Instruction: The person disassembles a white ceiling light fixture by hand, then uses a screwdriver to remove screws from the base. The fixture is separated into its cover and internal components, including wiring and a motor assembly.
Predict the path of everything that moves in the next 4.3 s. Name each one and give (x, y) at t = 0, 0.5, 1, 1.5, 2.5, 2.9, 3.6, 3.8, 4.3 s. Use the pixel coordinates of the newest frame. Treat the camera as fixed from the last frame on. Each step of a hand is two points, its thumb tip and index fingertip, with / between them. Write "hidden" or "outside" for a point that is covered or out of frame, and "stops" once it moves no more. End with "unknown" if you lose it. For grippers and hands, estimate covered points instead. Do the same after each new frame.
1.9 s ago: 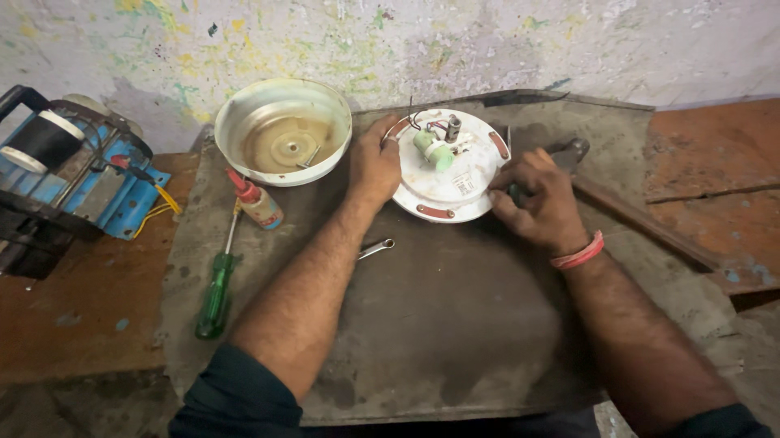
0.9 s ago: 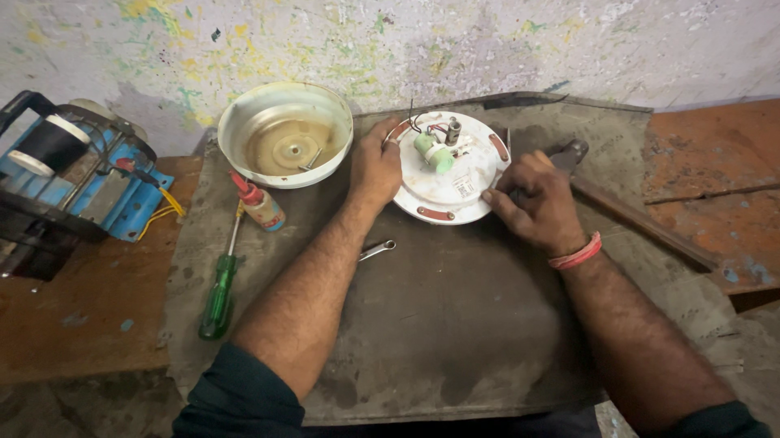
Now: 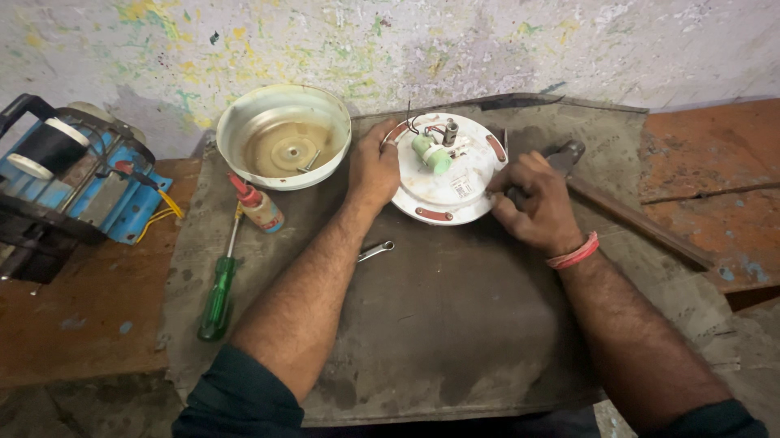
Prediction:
long metal bolt: hidden hidden hidden hidden (520, 149) (316, 156) (284, 158) stops
left hand: (390, 141)/(392, 120) (389, 142)/(392, 120) (389, 141)/(393, 119) (390, 140)/(393, 118) (394, 137)/(395, 116) (391, 142)/(403, 115) (389, 137)/(385, 144) stops
right hand: (493, 200)/(500, 191) (487, 198)/(504, 189) (485, 197)/(504, 193) (491, 199)/(500, 188) (527, 160)/(535, 159) (345, 173)/(337, 162) (505, 118)/(518, 124) (495, 143)/(507, 148) (502, 139)/(502, 144)

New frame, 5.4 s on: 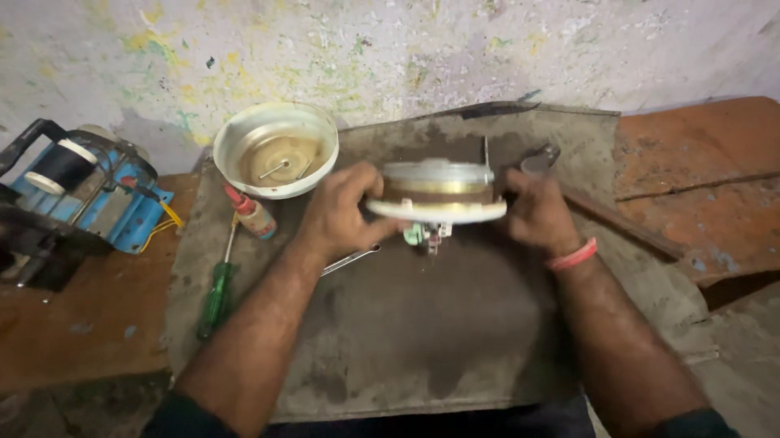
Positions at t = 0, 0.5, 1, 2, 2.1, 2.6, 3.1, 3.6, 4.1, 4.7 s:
left hand: (407, 219)/(372, 193) (386, 184)/(369, 156) (400, 194)/(407, 146) (403, 188)/(407, 155) (402, 189)/(406, 156) (403, 193)/(405, 154) (403, 189)/(405, 158) (404, 187)/(404, 149) (402, 184)/(402, 155) (412, 186)/(380, 143)
right hand: (490, 205)/(496, 195) (517, 208)/(507, 180) (484, 194)/(455, 161) (487, 183)/(461, 164) (488, 181)/(461, 165) (484, 184)/(465, 168) (486, 182)/(469, 170) (488, 178)/(470, 163) (490, 173)/(468, 166) (485, 181)/(501, 180)

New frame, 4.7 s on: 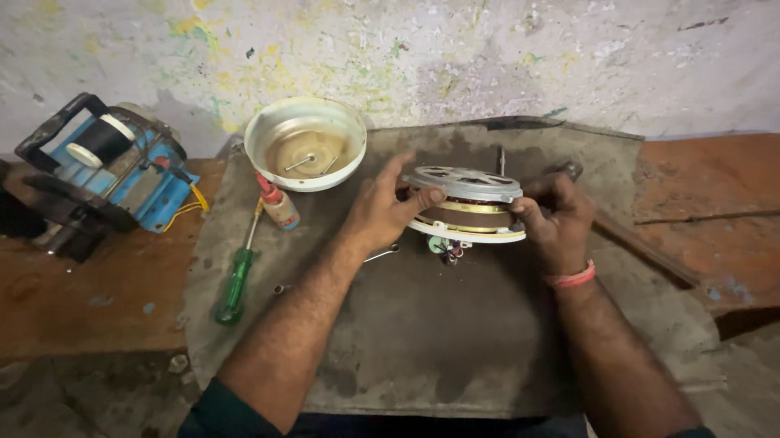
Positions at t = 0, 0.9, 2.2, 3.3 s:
long green screwdriver with yellow band on shaft: (243, 258) (243, 258) (249, 251) (290, 270)
green-handled flat screwdriver: (502, 163) (502, 163) (534, 183) (574, 234)
left hand: (438, 197)/(408, 153) (439, 197)/(413, 171) (279, 240)/(258, 228) (272, 298)/(269, 291)
right hand: (510, 197)/(524, 198) (510, 202)/(523, 216) (525, 159)/(530, 150) (562, 224)/(560, 191)

